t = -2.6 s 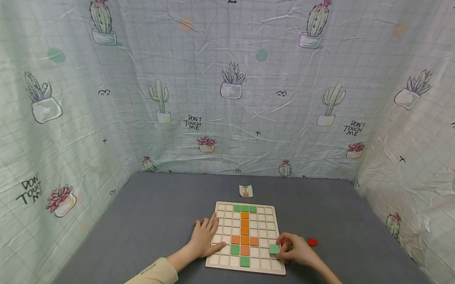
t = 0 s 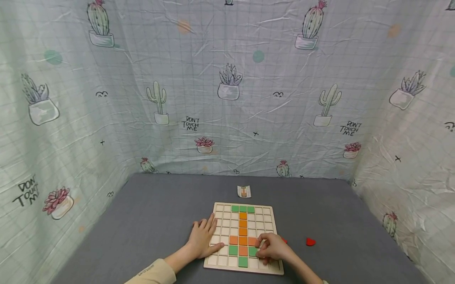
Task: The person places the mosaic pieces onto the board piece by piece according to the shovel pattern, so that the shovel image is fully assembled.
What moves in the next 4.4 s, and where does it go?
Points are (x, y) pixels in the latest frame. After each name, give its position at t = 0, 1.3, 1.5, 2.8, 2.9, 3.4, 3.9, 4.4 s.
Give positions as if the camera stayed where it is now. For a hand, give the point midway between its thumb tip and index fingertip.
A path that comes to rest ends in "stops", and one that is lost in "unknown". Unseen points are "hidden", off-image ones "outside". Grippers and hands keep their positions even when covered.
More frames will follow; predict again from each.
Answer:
right hand: (255, 254) (260, 252) (263, 252) (285, 246) (285, 245) (280, 243) stops

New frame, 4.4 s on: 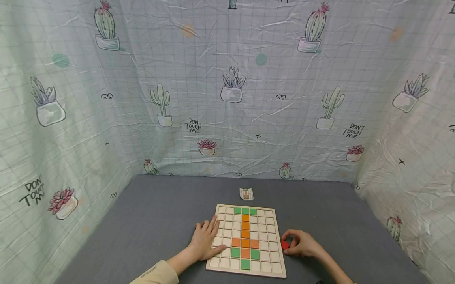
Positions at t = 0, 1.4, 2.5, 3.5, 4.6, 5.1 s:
red quarter-circle tile: (285, 245) (284, 244) (261, 241) (242, 253) (236, 261) (235, 262)
right hand: (282, 248) (281, 246) (258, 243) (238, 257) (233, 264) (235, 264)

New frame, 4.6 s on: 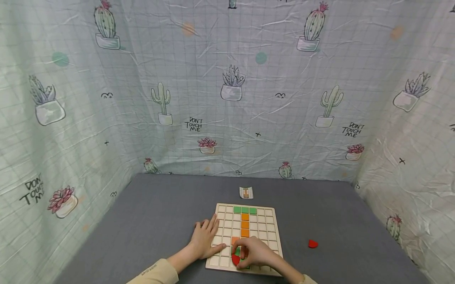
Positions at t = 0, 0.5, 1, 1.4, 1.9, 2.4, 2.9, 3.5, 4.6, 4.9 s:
right hand: (233, 263) (234, 263) (235, 262) (236, 262) (230, 263) (232, 264) (233, 263) (234, 260) (255, 247) (274, 244)

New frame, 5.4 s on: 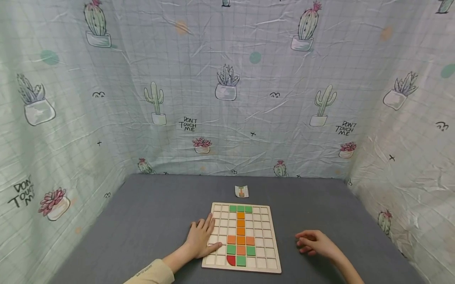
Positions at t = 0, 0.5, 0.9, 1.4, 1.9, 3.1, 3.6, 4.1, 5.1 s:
red quarter-circle tile: (307, 241) (306, 240) (307, 239) (305, 237) (305, 237) (305, 235) (302, 233) (303, 232) (299, 235)
right hand: (296, 240) (307, 242) (305, 242) (302, 239) (303, 240) (306, 241) (302, 237) (301, 237) (297, 240)

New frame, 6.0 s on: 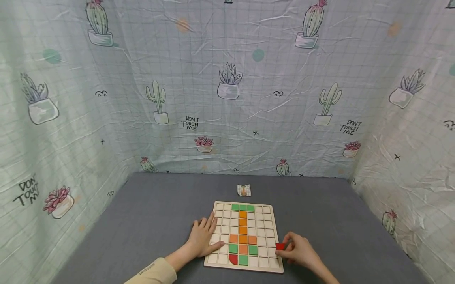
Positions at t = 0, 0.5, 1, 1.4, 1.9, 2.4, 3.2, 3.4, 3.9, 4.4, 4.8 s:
red quarter-circle tile: (279, 246) (267, 251) (256, 255) (255, 259) stops
right hand: (278, 251) (265, 256) (254, 261) (253, 264) (253, 265) (255, 264) (251, 263) (248, 264) (249, 264) stops

